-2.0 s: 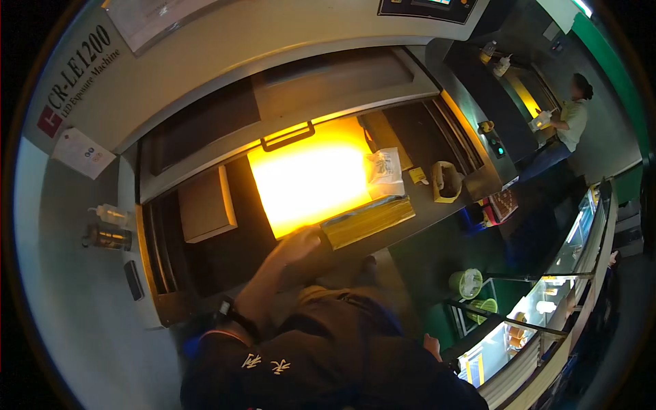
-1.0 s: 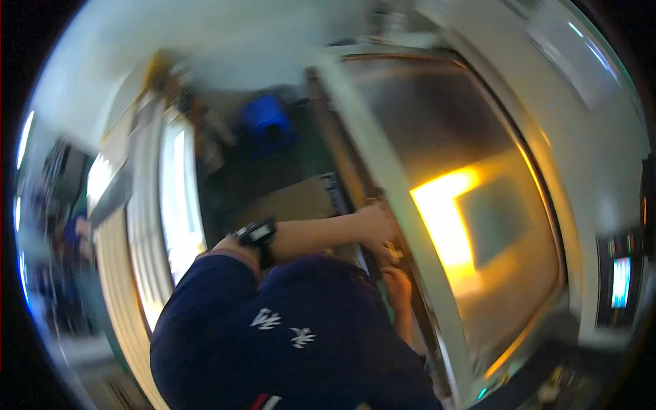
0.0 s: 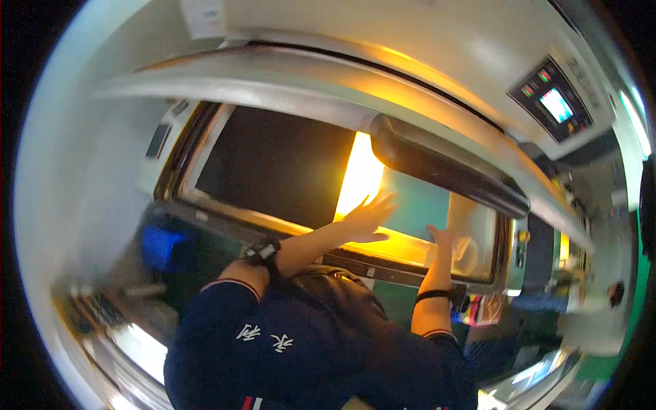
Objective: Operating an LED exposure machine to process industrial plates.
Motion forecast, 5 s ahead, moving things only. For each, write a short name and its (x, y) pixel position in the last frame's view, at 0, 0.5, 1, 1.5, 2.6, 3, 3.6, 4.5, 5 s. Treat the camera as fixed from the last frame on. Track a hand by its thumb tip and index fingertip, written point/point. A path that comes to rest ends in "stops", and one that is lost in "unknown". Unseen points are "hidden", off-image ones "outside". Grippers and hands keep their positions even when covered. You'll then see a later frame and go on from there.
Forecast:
upper exposure frame with clear lid and black mask: (343, 179) (343, 179) (343, 179) (343, 179) (343, 179) (343, 179) (338, 169) (354, 172) (364, 177)
teal green plate: (415, 205) (423, 226) outside outside hidden hidden hidden hidden hidden
dark plate with copper edge: hidden hidden outside outside (366, 292) (292, 128) stops
left hand: (388, 239)/(397, 209) (346, 252)/(361, 222) (334, 294)/(354, 290) outside (298, 275)/(310, 270) (243, 154)/(250, 150) (250, 180)/(250, 163) (255, 275)/(258, 274) (282, 288)/(285, 287)
right hand: (430, 227)/(451, 232) (414, 272)/(410, 277) (300, 394)/(303, 385) (200, 386)/(203, 376) (249, 394)/(255, 392) (323, 325)/(331, 319) (496, 134)/(523, 120) (343, 297)/(349, 294) (545, 129)/(553, 114)

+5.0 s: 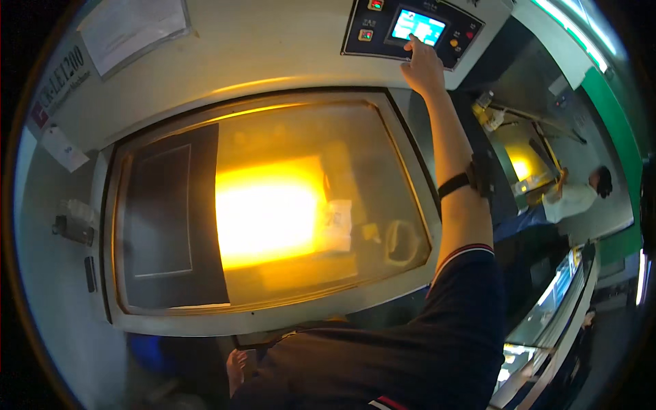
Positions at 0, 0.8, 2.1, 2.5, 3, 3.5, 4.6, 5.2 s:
long yellow squeegee: hidden hidden (295, 311) (268, 392) (171, 273) (160, 144) (225, 278) (237, 303)
left hand: (235, 352)/(240, 349) (246, 342)/(234, 333) (286, 324)/(284, 319) (234, 396)/(238, 387) (155, 290)/(155, 268) (142, 159)/(152, 144) (189, 315)/(192, 289) (193, 323)/(198, 300)
right hand: (408, 61)/(411, 37) (356, 194)/(358, 168) (375, 382)/(382, 364) (317, 371)/(302, 354) (222, 269)/(207, 253) (199, 140)/(192, 132) (442, 230)/(468, 220) (296, 297)/(289, 279)

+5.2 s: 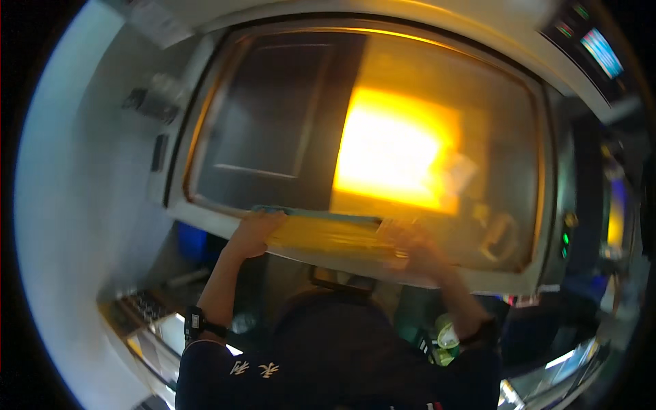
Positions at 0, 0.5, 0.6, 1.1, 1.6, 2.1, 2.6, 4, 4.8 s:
lower exposure frame with clear lid: hidden hidden hidden hidden hidden hidden (348, 93) (288, 157) (315, 135)
cream plate with dot pattern: hidden hidden hidden hidden hidden hidden outside outside (171, 294)
long yellow squeegee: (328, 235) (294, 81) (312, 66) (320, 75) (300, 169) (390, 232) (393, 211) stops
left hand: (262, 239)/(280, 215) (247, 83)/(264, 66) (263, 66)/(281, 51) (265, 70)/(279, 57) (241, 180)/(258, 153) (313, 295)/(311, 281) (285, 344)/(288, 338) (183, 393)/(182, 384) (230, 341)/(227, 329)
right hand: (398, 252)/(398, 230) (330, 83)/(318, 67) (350, 67)/(335, 52) (343, 71)/(341, 58) (336, 176)/(322, 155) (430, 248)/(426, 236) (398, 200)/(393, 181) (358, 217)/(381, 182) (404, 104)/(439, 65)

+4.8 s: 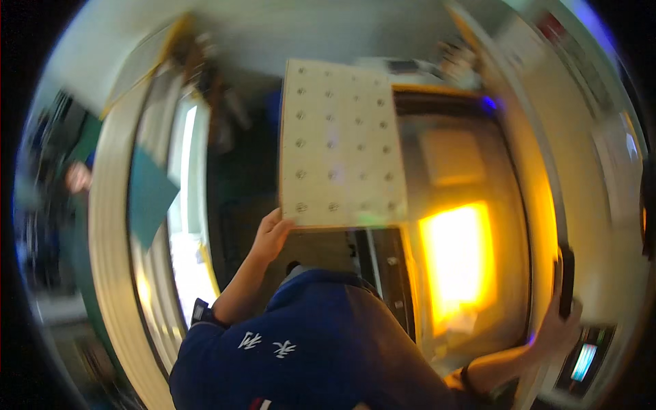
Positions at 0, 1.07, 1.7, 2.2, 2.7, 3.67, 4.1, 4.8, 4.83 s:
lower exposure frame with clear lid: (477, 225) (462, 219) (448, 235) (454, 238) (450, 250) (442, 252) stops
cream plate with dot pattern: (341, 146) (441, 192) (443, 199) (469, 194) stops
left hand: (290, 224)/(298, 214) (424, 168)/(431, 163) (423, 206)/(440, 201) (345, 217)/(356, 219) (390, 187)/(394, 189) (413, 224)/(433, 211) (397, 260)/(425, 230) (396, 256)/(424, 223) (396, 256)/(424, 223)
right hand: (560, 295)/(571, 299) (538, 325)/(549, 328) (506, 338)/(521, 332) (367, 292)/(374, 305) (359, 287)/(363, 296) (311, 318)/(314, 320) (365, 342)/(372, 346) (373, 326)/(378, 327) (373, 325)/(377, 326)

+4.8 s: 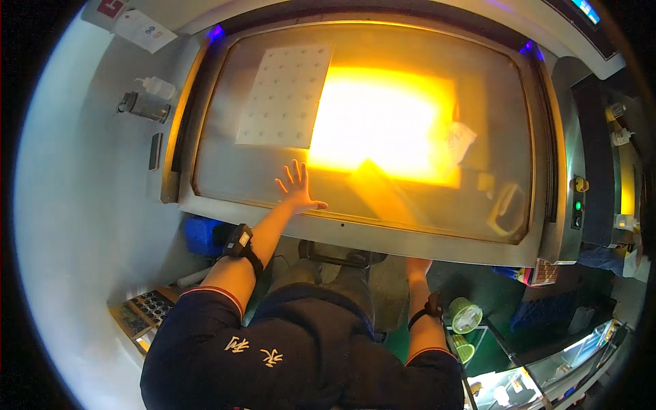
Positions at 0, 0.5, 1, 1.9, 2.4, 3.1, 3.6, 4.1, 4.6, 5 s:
long yellow squeegee: (387, 200) (377, 319) (386, 299) (286, 50) (272, 74) (274, 204) (307, 57) (311, 41) (282, 177) (388, 237)
left hand: (328, 207)/(302, 162) (325, 202)/(313, 164) (305, 215)/(303, 174) (261, 65)/(269, 53) (262, 89)/(264, 88) (253, 214)/(269, 194) (277, 74)/(291, 64) (282, 55)/(291, 43) (248, 202)/(263, 182) (315, 260)/(322, 245)
right hand: (411, 246)/(418, 239) (375, 336)/(380, 336) (420, 333)/(428, 322) (343, 61)/(327, 48) (334, 99)/(324, 82) (344, 228)/(335, 208) (367, 77)/(352, 64) (368, 55)/(353, 45) (338, 213)/(328, 188) (428, 220)/(425, 199)

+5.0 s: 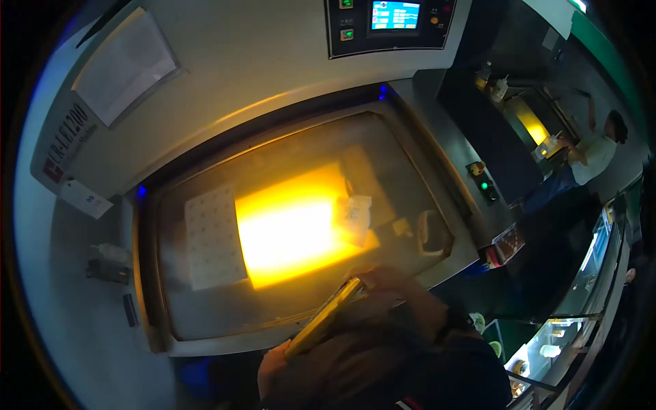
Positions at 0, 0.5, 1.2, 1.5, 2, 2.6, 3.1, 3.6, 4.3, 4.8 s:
long yellow squeegee: (323, 318) (320, 311) (269, 305) (245, 259) (317, 278) (340, 282) (338, 281) (348, 283) (349, 285) (335, 268)
left hand: (292, 357)/(293, 344) (301, 357)/(294, 335) (243, 344)/(237, 327) (239, 307)/(234, 302) (290, 322)/(289, 308) (304, 326)/(308, 307) (304, 325)/(309, 304) (310, 324)/(308, 301) (311, 325)/(310, 305) (317, 302)/(309, 277)
right hand: (363, 287)/(352, 273) (472, 215)/(493, 196) (474, 213)/(494, 197) (475, 213)/(495, 197) (476, 214)/(496, 199) (486, 209)/(494, 198) (486, 213)/(489, 201) (403, 63)/(398, 41) (392, 49)/(390, 32) (369, 255)/(349, 248)

